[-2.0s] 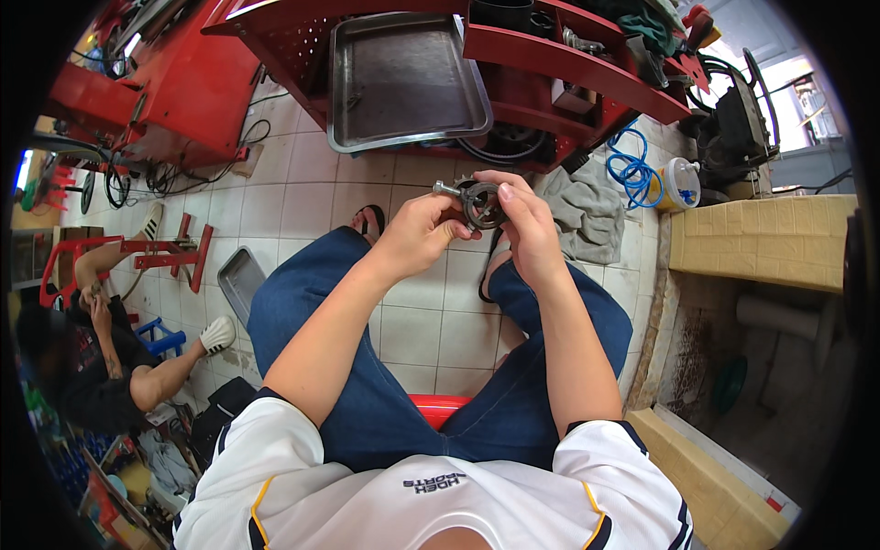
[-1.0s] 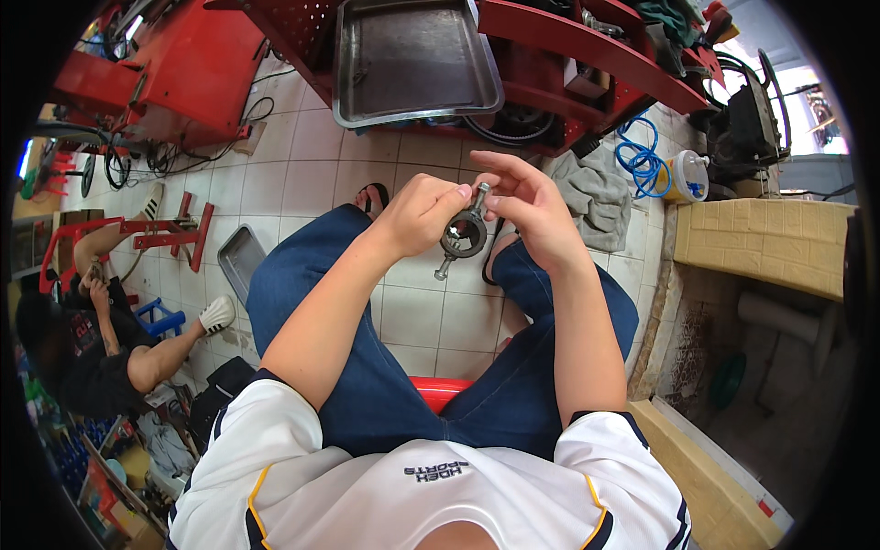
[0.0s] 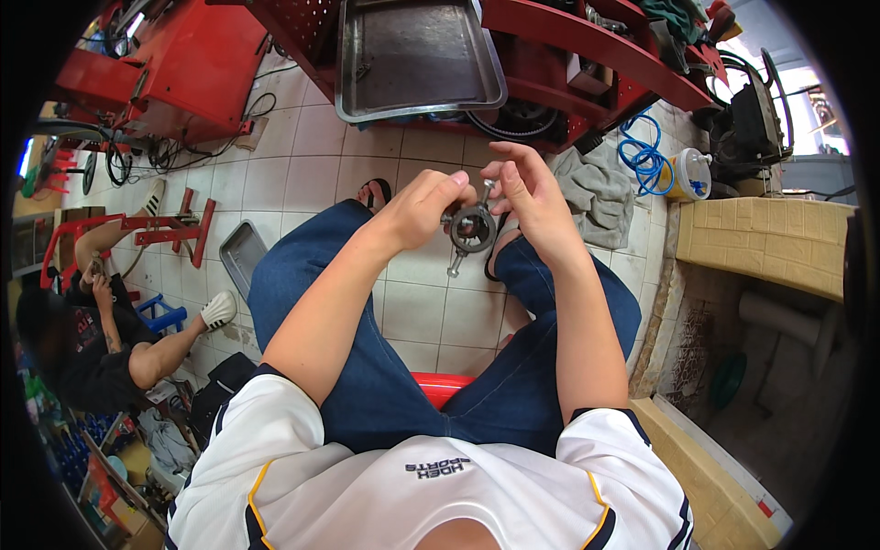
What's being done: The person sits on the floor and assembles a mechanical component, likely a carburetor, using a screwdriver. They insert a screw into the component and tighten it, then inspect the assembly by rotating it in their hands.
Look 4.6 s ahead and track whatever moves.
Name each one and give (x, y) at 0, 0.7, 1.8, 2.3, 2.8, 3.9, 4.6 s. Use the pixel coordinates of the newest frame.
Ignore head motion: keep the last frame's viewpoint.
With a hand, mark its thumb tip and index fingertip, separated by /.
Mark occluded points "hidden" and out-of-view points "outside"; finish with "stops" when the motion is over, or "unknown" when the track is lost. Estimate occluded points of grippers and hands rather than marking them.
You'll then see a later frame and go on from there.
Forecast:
metal bearing puller with side bolts: (470, 227) (456, 159) (442, 114) (417, 102) (477, 134) (478, 157) (476, 160)
left hand: (460, 169)/(458, 214) (418, 134)/(442, 157) (376, 104)/(452, 123) (384, 110)/(430, 107) (475, 183)/(476, 149) (482, 197)/(473, 165) (465, 191)/(470, 167)
right hand: (489, 171)/(492, 149) (471, 201)/(475, 166) (520, 155)/(511, 150) (514, 157)/(508, 152) (493, 164)/(483, 171) (509, 181)/(497, 180) (507, 179)/(486, 181)

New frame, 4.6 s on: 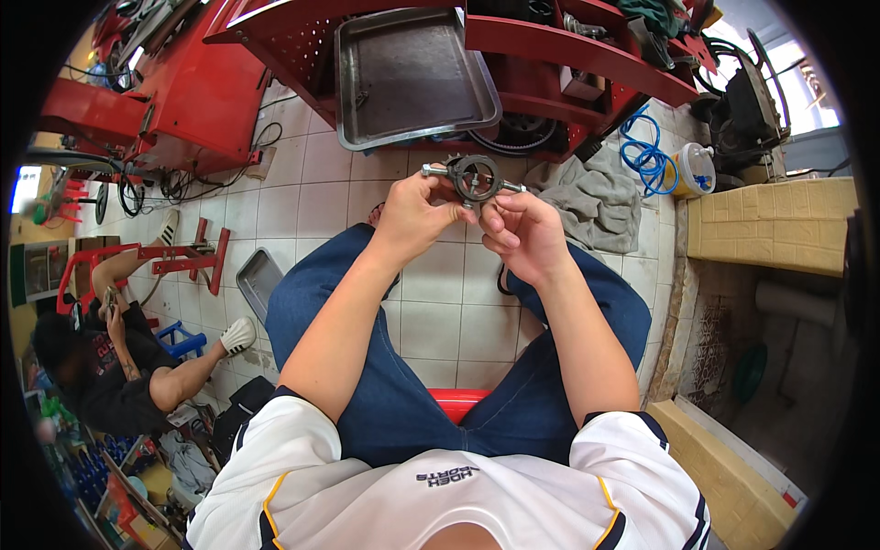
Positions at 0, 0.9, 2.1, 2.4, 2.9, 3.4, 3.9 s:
metal bearing puller with side bolts: (474, 179) (475, 181) (482, 171) (476, 158) (474, 180) (455, 193) (433, 158)
left hand: (467, 209)/(470, 186) (470, 212)/(470, 190) (478, 203)/(478, 182) (470, 186)/(477, 171) (476, 177)/(462, 189) (455, 198)/(441, 203) (423, 149)/(426, 171)
right hand: (505, 195)/(486, 198) (497, 186)/(481, 195) (518, 168)/(499, 178) (520, 166)/(505, 176) (553, 147)/(538, 153) (375, 96)/(371, 88) (389, 107)/(385, 96)

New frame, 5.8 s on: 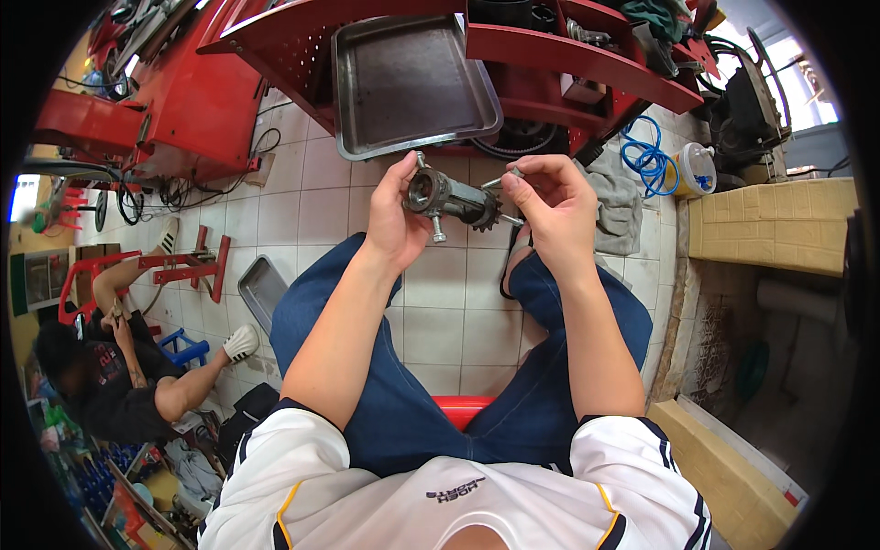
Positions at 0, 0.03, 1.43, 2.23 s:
metal bearing puller with side bolts: (452, 199) (452, 199) (415, 187) (434, 197)
small steel bolt: (495, 180) (494, 181) (572, 147) (547, 158)
left hand: (407, 153)/(429, 175) (407, 154)/(429, 175) (362, 152)/(372, 192) (384, 151)/(394, 188)
right hand: (508, 178)/(518, 169) (508, 178)/(518, 169) (590, 148)/(594, 147) (562, 158)/(574, 150)

